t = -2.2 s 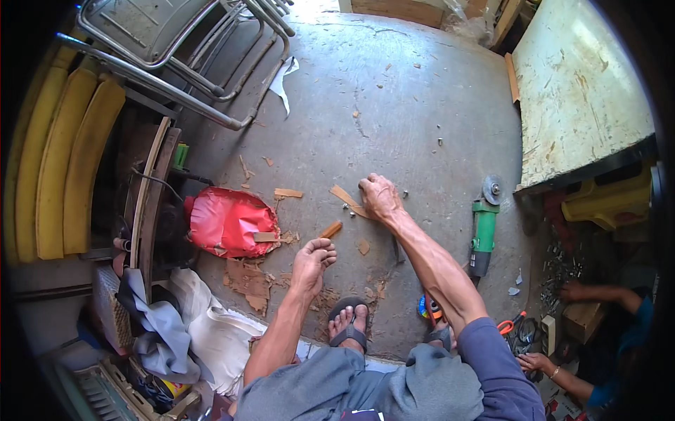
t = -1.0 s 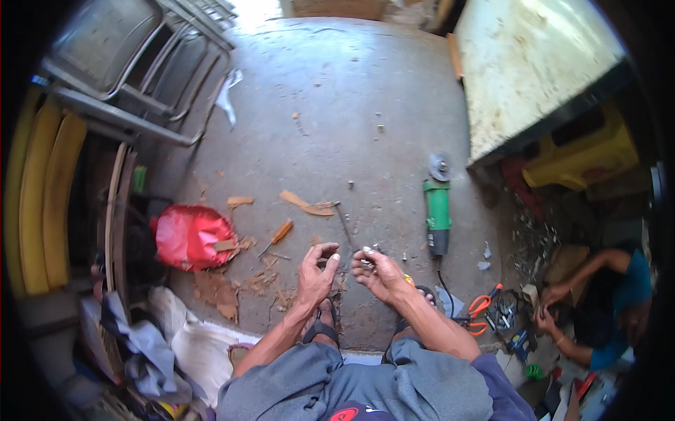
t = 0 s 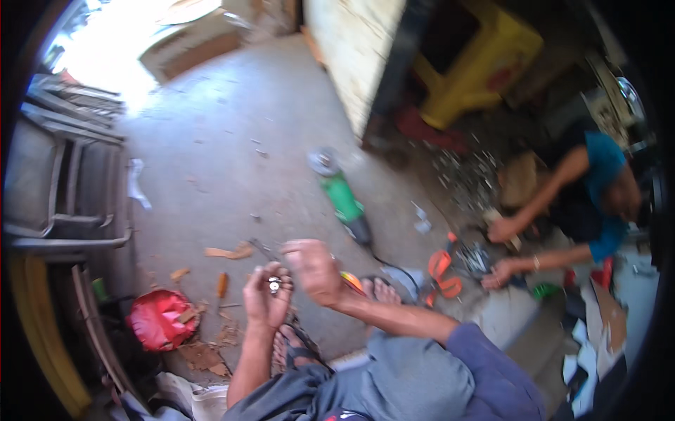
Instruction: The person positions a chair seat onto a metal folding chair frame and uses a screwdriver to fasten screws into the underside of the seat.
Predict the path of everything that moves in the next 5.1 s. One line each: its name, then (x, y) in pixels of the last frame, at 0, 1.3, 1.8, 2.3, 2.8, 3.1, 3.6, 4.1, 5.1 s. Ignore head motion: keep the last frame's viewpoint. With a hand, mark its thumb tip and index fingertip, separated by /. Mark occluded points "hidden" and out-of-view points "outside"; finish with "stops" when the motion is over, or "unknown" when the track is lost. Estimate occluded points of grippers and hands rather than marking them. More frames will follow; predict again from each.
handful of small screws: (274, 285) hidden hidden hidden (155, 6) (174, 22) hidden hidden hidden
brown oval backrest panel: hidden (186, 0) (186, 0) (186, 0) (186, 0) (186, 0) (186, 0) outside outside

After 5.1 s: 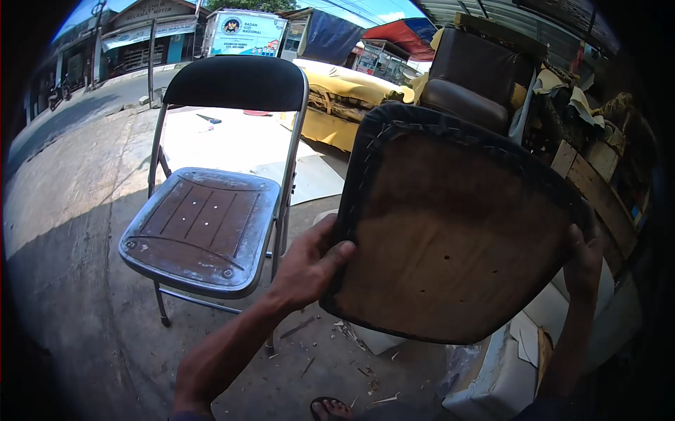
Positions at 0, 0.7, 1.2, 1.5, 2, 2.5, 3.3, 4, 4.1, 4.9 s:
metal folding chair with black backrest: (209, 219) (209, 219) (209, 219) (209, 219) (209, 219) (255, 227) (240, 195) (229, 160) (229, 158) (226, 214)
black padded chair seat: (459, 226) (190, 244) (245, 269) (251, 260) (263, 257) (283, 247) (285, 176) (261, 125) (260, 120) hidden
left hand: (359, 245)/(359, 217) (110, 230)/(121, 235) (184, 333)/(165, 308) (182, 314)/(174, 290) (213, 327)/(195, 294) (277, 298)/(292, 267) (240, 203)/(264, 175) (231, 136)/(249, 125) (229, 129)/(246, 119) (223, 160)/(233, 155)
right hand: (575, 226)/(571, 195) (255, 329)/(252, 294) (352, 265)/(351, 257) (344, 256)/(340, 247) (360, 261)/(360, 250) (422, 259)/(421, 255) (347, 346)/(347, 342) (274, 327)/(272, 322) (280, 335)/(279, 332) (328, 373)/(327, 372)

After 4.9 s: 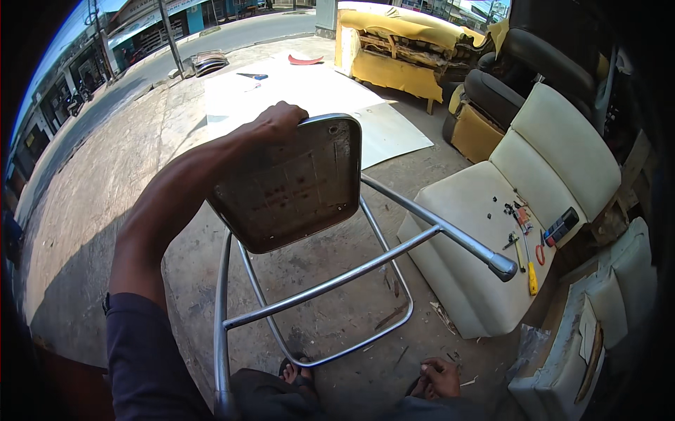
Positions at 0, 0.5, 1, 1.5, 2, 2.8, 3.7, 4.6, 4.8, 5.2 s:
metal folding chair with black backrest: (295, 189) (290, 195) (285, 197) (282, 198) (282, 198) (280, 202) stops
left hand: (292, 134)/(303, 124) (293, 141)/(305, 128) (286, 152)/(303, 145) (288, 152)/(301, 143) (288, 151)/(297, 147) (294, 137)/(294, 149) (300, 132)/(292, 148) (313, 148)/(313, 143) stops
right hand: (424, 369)/(422, 366) (405, 355)/(404, 353) (345, 283)/(345, 279) (385, 312)/(383, 305) (357, 301)/(355, 291) (392, 354)/(389, 352) (330, 228)/(324, 226) stops

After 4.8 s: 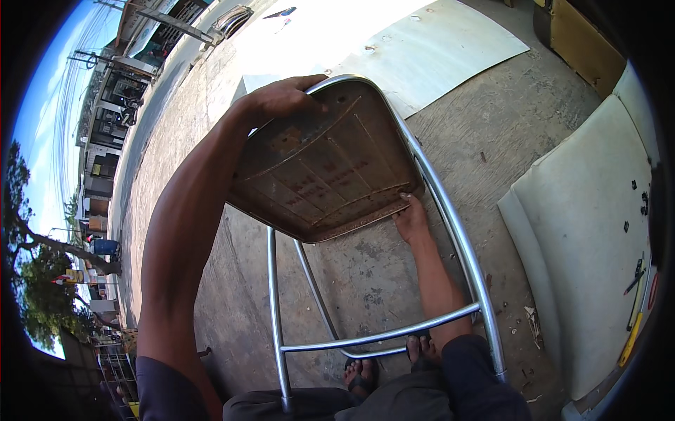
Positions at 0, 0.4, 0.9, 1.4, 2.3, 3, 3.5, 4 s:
metal folding chair with black backrest: (327, 168) (326, 170) (323, 170) (328, 169) (328, 169) (324, 184) (330, 176) (333, 178)
right hand: (402, 194)/(397, 187) (402, 194)/(398, 187) (401, 196)/(399, 189) (396, 201)/(398, 189) (396, 203)/(401, 189) (435, 260)/(436, 249) (426, 314)/(426, 303) (439, 230)/(442, 215)

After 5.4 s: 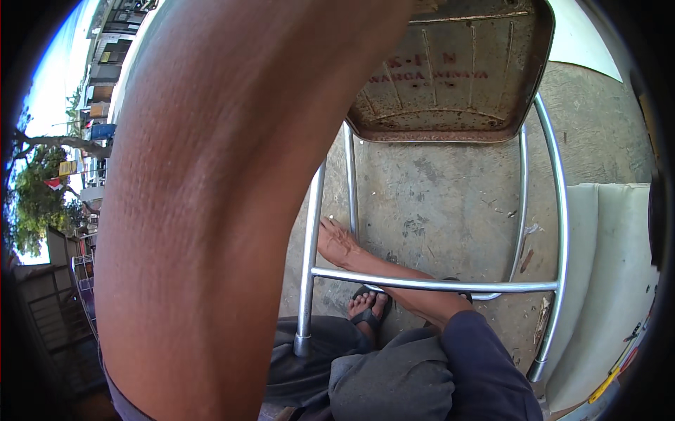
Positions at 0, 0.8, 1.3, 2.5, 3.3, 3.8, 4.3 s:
metal folding chair with black backrest: (443, 79) (467, 73) (467, 78) (461, 75) (446, 81) (448, 78) (454, 70)
single small screw: hidden hidden (520, 25) (514, 8) hidden hidden hidden
left hand: outside outside/(497, 0) outside/(496, 1) outside outside (501, 1)/outside outside/(507, 3)
right hand: (319, 238)/(317, 234) (459, 376)/(468, 365) (527, 28)/(525, 16) (522, 16)/(525, 7) (512, 22)/(513, 7) (518, 27)/(515, 8) (516, 18)/(522, 6)

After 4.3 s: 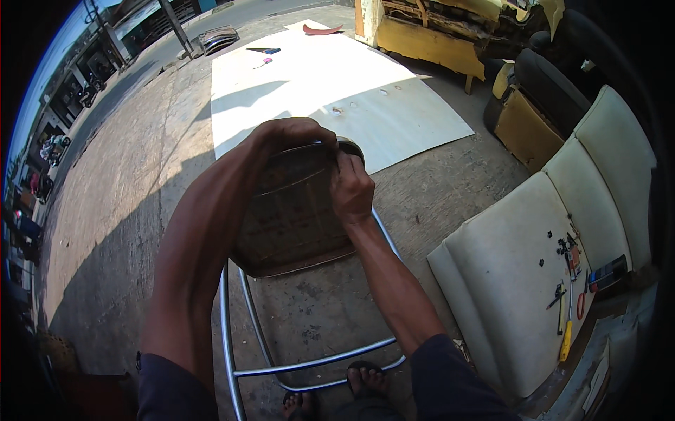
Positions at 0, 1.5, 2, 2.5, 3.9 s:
left hand: (336, 145)/(329, 153) (321, 154)/(327, 149) (317, 157)/(326, 154) (317, 158)/(328, 155) (320, 154)/(329, 150)
right hand: (335, 163)/(338, 151) (319, 282)/(311, 281) (304, 286)/(298, 278) (315, 282)/(315, 279) (339, 157)/(338, 150)

